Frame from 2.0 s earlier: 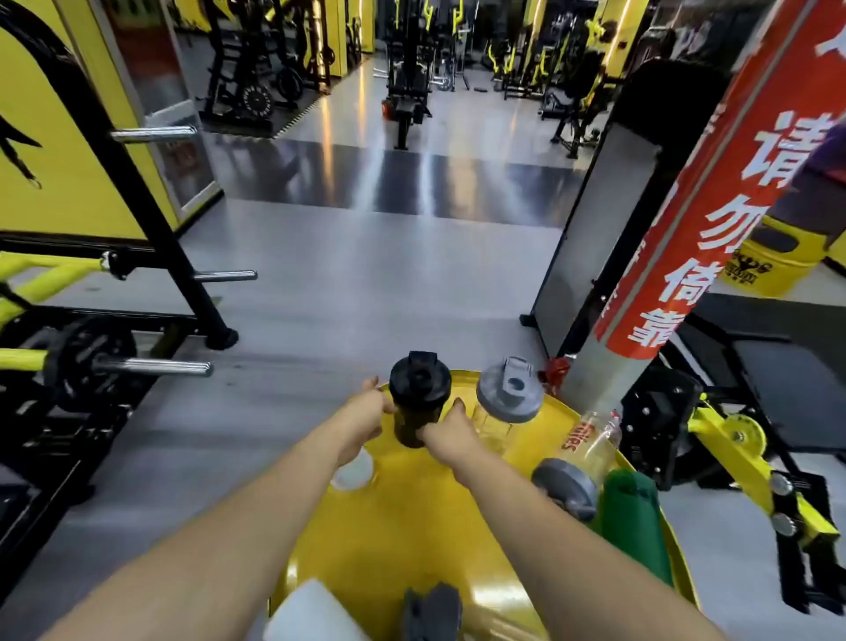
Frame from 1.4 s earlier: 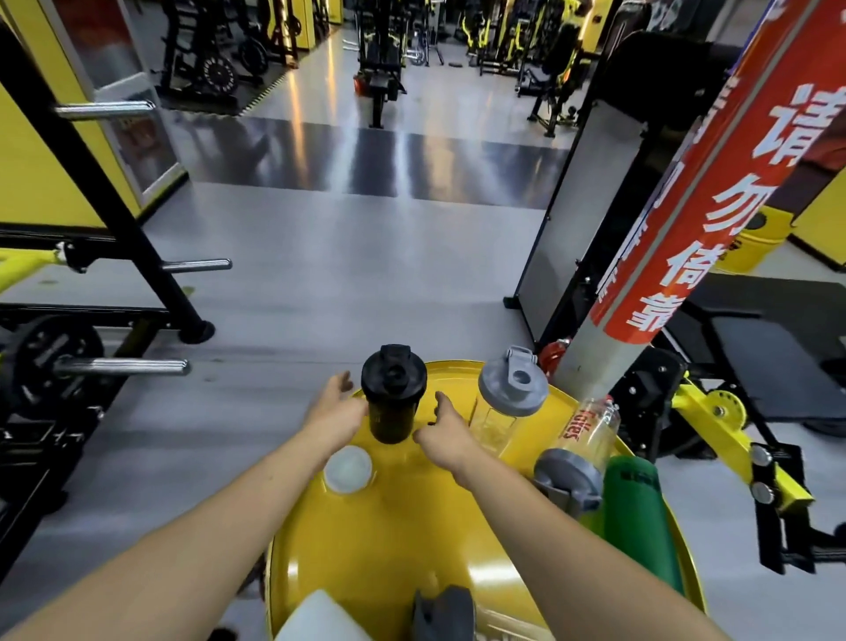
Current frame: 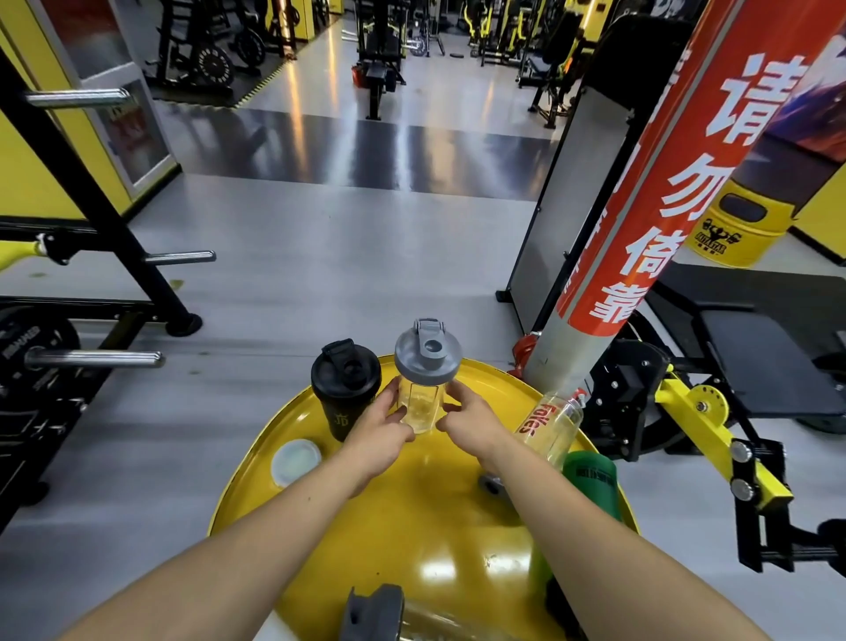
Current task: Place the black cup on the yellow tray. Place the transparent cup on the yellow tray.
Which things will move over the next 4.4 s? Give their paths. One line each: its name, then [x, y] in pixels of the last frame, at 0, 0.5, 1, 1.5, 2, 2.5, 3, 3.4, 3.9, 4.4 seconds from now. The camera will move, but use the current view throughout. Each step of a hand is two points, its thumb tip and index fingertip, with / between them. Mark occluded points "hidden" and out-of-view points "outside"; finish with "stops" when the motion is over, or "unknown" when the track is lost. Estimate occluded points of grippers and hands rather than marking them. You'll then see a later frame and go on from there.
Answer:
clear shaker cup with gray lid and red logo: [545, 432] [545, 432] [533, 451] [521, 422] [520, 415] [503, 396] [516, 394] [507, 390] [503, 382] [502, 385]
left hand: [414, 435]/[402, 374] [415, 432]/[397, 388] [499, 504]/[484, 450] [506, 425]/[491, 400] [502, 415]/[508, 383] [478, 430]/[476, 407] [482, 452]/[490, 408] [483, 445]/[479, 385] [480, 434]/[468, 396] [395, 506]/[392, 492]
right hand: [434, 424]/[444, 376] [444, 430]/[452, 384] [548, 480]/[516, 433] [523, 458]/[534, 390] [514, 449]/[545, 406] [498, 443]/[535, 388] [495, 428]/[522, 389] [491, 421]/[514, 382] [490, 422]/[529, 379] [444, 514]/[448, 489]

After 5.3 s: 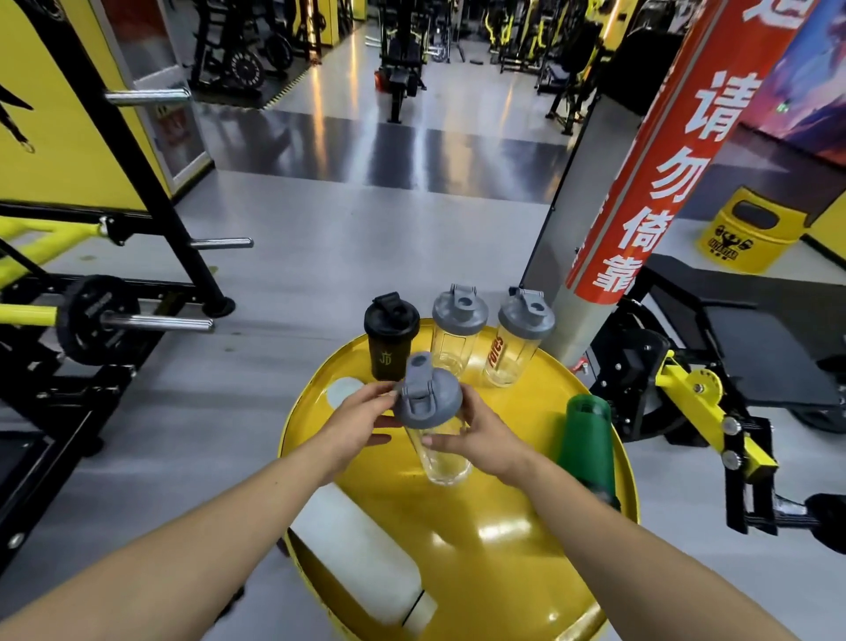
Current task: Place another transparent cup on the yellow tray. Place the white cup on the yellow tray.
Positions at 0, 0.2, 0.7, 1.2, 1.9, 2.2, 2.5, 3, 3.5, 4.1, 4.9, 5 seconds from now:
large clear shaker cup with gray lid and red logo: [435, 420] [428, 406] [415, 408] [394, 401] [384, 386] stops
white bottle: [361, 556] [361, 556] [361, 556] [361, 556] [361, 556] [361, 556] [368, 564] [405, 500] [469, 438] [474, 416] [469, 392] [469, 392]
left hand: [395, 390]/[404, 386] [398, 390]/[402, 377] [373, 376]/[387, 382] [359, 383]/[379, 381] [340, 386]/[350, 393] [365, 524]/[374, 489] [340, 593]/[368, 543] [417, 534]/[422, 475] [497, 463]/[471, 412] [489, 445]/[458, 389] [476, 421]/[448, 363] [475, 421]/[448, 368]
right hand: [422, 444]/[437, 388] [407, 429]/[446, 382] [415, 442]/[441, 402] [386, 442]/[417, 404] [387, 431]/[417, 389] [418, 470]/[429, 446] [426, 488]/[431, 472] [464, 463]/[462, 475] [497, 414]/[504, 393] [487, 443]/[492, 400] [469, 418]/[486, 374] [468, 419]/[485, 376]

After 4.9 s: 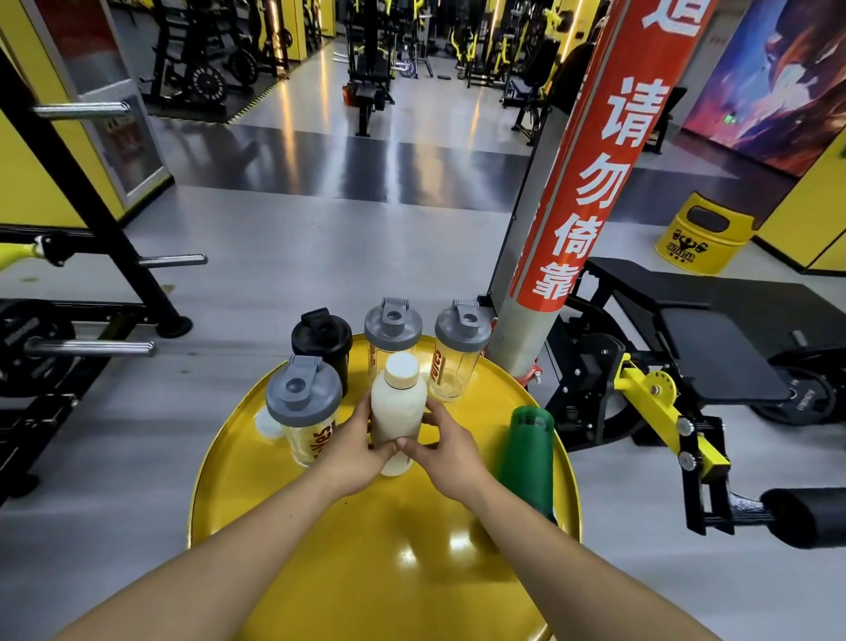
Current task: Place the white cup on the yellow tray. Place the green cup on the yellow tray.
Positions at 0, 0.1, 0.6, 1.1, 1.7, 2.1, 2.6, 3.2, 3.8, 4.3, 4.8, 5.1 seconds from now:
green shaker cup with black lid: [529, 465] [529, 465] [529, 465] [524, 483] [493, 400] [491, 405] [492, 411] [483, 417] [485, 413] [481, 414] [480, 414] [461, 420]
left hand: [406, 443]/[378, 381] [404, 442]/[378, 386] [452, 475]/[446, 468] [506, 483]/[506, 495] [458, 392]/[480, 389] [478, 407]/[469, 388] [464, 409]/[476, 393] [462, 421]/[462, 399] [455, 391]/[470, 372] [455, 389]/[482, 381] [459, 391]/[476, 381] [444, 427]/[457, 425]
right hand: [396, 440]/[418, 391] [395, 441]/[416, 394] [479, 452]/[470, 436] [569, 516]/[513, 457] [499, 438]/[511, 383] [491, 419]/[504, 379] [527, 437]/[526, 406] [499, 452]/[503, 399] [535, 389]/[515, 376] [532, 379]/[505, 369] [531, 380]/[507, 371] [552, 343]/[534, 337]

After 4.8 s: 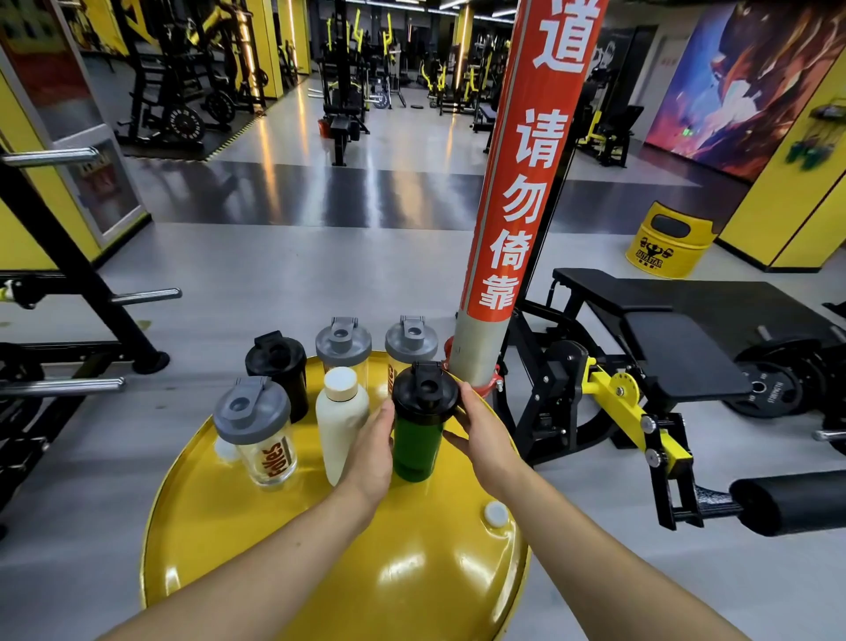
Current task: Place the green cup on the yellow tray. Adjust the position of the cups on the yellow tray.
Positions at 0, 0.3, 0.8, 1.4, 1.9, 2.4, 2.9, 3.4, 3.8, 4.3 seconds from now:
left hand: [392, 399]/[409, 388] [380, 433]/[394, 431] [273, 357]/[288, 360] [212, 401]/[227, 406] [210, 399]/[227, 401] [228, 366]/[237, 368] [252, 356]/[252, 355] [249, 356]/[255, 350] stops
right hand: [462, 384]/[444, 377] [475, 348]/[465, 344] [342, 337]/[340, 318] [241, 437]/[274, 385] [245, 434]/[274, 387] [285, 364]/[279, 343] [293, 368]/[299, 339] [281, 363]/[296, 340] stops

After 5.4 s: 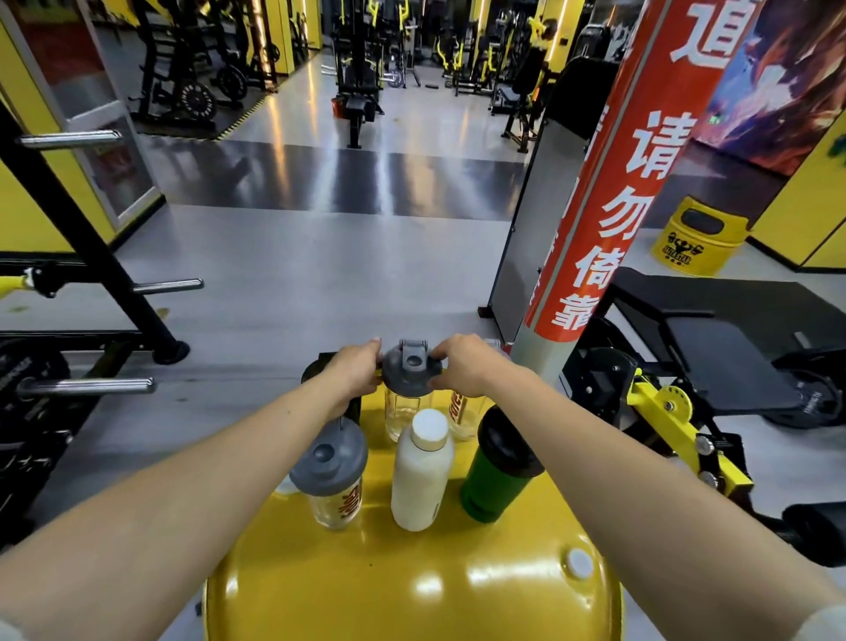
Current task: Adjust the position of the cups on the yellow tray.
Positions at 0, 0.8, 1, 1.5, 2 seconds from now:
clear shaker cup with gray lid: [408, 386] [413, 385] [431, 377] stops
clear shaker cup with gray lid and red logo: [465, 408] [465, 408] [465, 408] [487, 383] [495, 381]
left hand: [380, 339]/[388, 358] [377, 335]/[390, 361] [384, 325]/[388, 352] [455, 346]/[461, 351] [472, 331]/[465, 351]
right hand: [430, 382]/[440, 368] [429, 382]/[433, 365] [446, 359]/[446, 334] [511, 353]/[505, 343] [511, 373]/[508, 362]

